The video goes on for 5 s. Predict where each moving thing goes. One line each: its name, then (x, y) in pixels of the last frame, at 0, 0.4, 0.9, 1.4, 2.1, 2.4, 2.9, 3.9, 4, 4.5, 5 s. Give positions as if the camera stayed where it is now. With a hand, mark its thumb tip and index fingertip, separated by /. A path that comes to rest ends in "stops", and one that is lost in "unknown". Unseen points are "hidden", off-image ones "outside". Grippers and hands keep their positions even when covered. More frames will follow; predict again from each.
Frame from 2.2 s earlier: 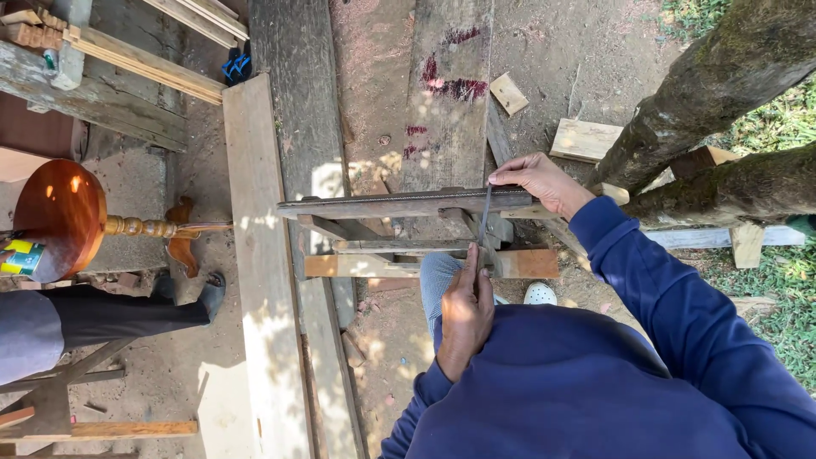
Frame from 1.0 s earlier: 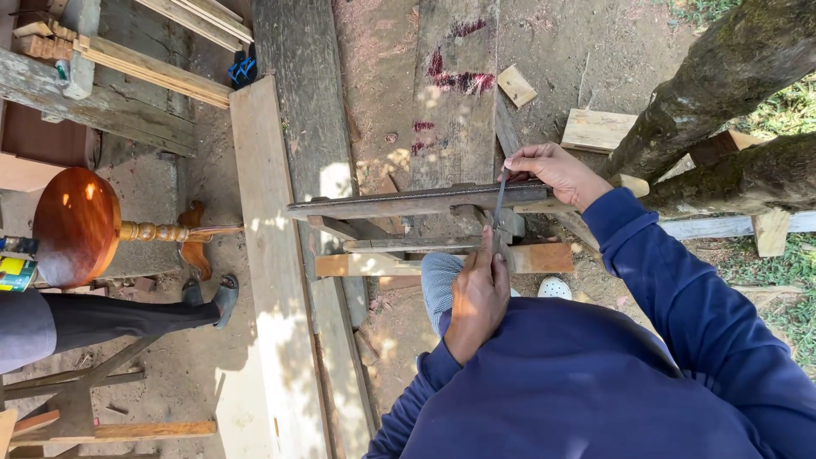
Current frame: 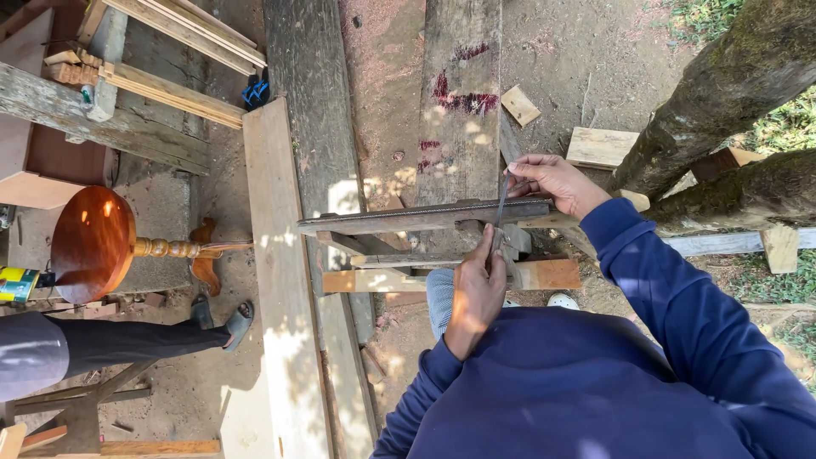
left hand: (497, 255)/(487, 224) (498, 259)/(488, 227) (508, 263)/(491, 228) (510, 259)/(493, 227) (514, 264)/(492, 231) (512, 264)/(491, 229) (516, 263)/(496, 229) (513, 267)/(497, 234) (513, 268)/(498, 234) (518, 265)/(502, 230) (517, 260)/(500, 226)

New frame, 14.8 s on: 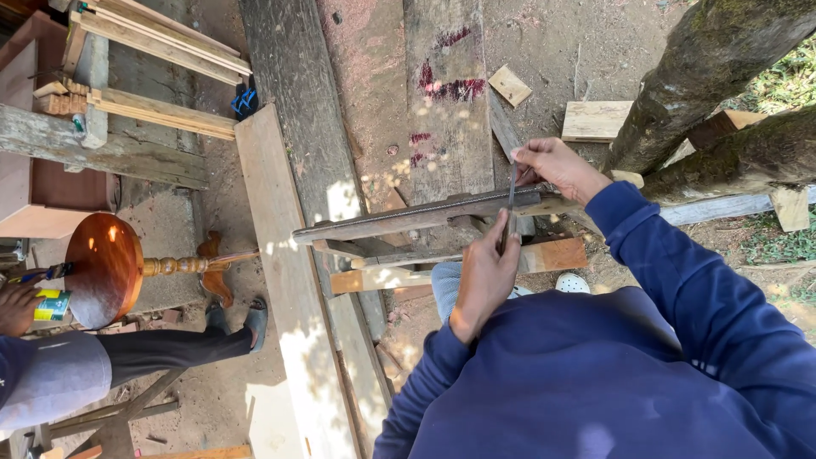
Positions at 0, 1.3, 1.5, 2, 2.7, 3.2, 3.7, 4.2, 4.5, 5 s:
metal file with wooden handle: (509, 210) (478, 196) (477, 197) (477, 196) (472, 200) (471, 201) (483, 193) (484, 194) (492, 195) (511, 226)
left hand: (514, 238)/(501, 212) (488, 229)/(470, 200) (490, 230)/(468, 199) (490, 232)/(470, 201) (473, 236)/(463, 200) (465, 237)/(462, 198) (471, 231)/(472, 187) (467, 235)/(469, 183) (472, 238)/(476, 184) (464, 229)/(471, 195)
right hand: (512, 155)/(512, 164) (677, 113)/(561, 124) (677, 125)/(545, 151) (702, 141)/(545, 165) (573, 220)/(553, 156) (650, 213)/(570, 158) (672, 260)/(562, 191) (656, 271)/(561, 195) (556, 244)/(517, 224) (496, 255)/(496, 259)

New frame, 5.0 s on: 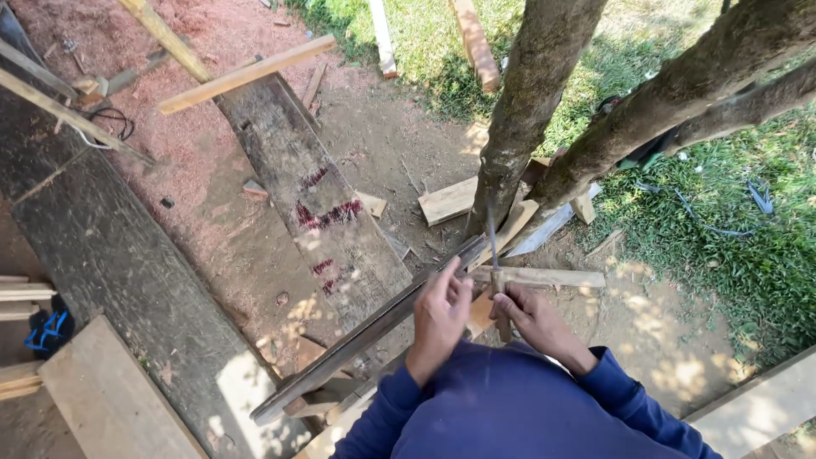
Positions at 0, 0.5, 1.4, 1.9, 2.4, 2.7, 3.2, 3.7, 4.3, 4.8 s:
metal file with wooden handle: (496, 269) (480, 281) (477, 279) (476, 282) (474, 283) (472, 284) (467, 280) (471, 279) (472, 283) (474, 285)
left hand: (472, 283)/(459, 256) (446, 244)/(442, 236) (439, 247)/(437, 237) (439, 250)/(435, 237) (434, 251)/(433, 236) (430, 248)/(434, 240) (431, 241)/(432, 240) (436, 237)/(436, 238) (437, 244)/(438, 239) (440, 245)/(440, 243)
right hand: (499, 297)/(496, 303) (498, 311)/(499, 315) (499, 304)/(495, 284) (497, 308)/(493, 284) (492, 312)/(491, 284) (493, 315)/(490, 286) (491, 317)/(488, 287) (491, 313)/(488, 285) (490, 319)/(488, 289) (495, 319)/(492, 289)

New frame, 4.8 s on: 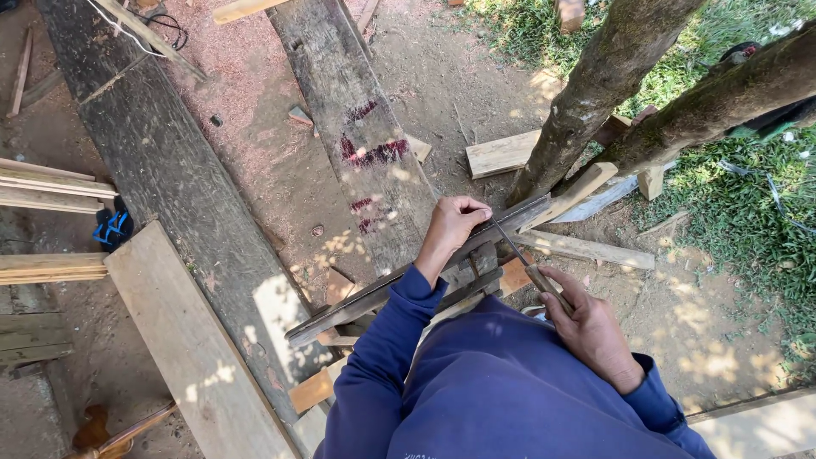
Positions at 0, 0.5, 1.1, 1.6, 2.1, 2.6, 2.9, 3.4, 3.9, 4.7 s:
metal file with wooden handle: (523, 260) (525, 259) (511, 247) (512, 250) (511, 252) (503, 235) (501, 234) (506, 246) (511, 252) (505, 239)
left hand: (488, 212)/(489, 210) (491, 212)/(490, 211) (475, 202)/(476, 201) (475, 205)/(475, 203) (476, 206)/(475, 204) (468, 191)/(467, 192) (467, 194)/(467, 195) (468, 200)/(470, 199) (472, 203)/(472, 202) (475, 200)/(474, 199)
right hand: (543, 300)/(544, 267) (546, 298)/(546, 268) (533, 284)/(531, 254) (534, 288)/(534, 255) (533, 286)/(532, 255) (528, 263)/(521, 240) (527, 265)/(519, 245) (527, 281)/(527, 250) (532, 283)/(530, 254) (530, 275)/(529, 246)

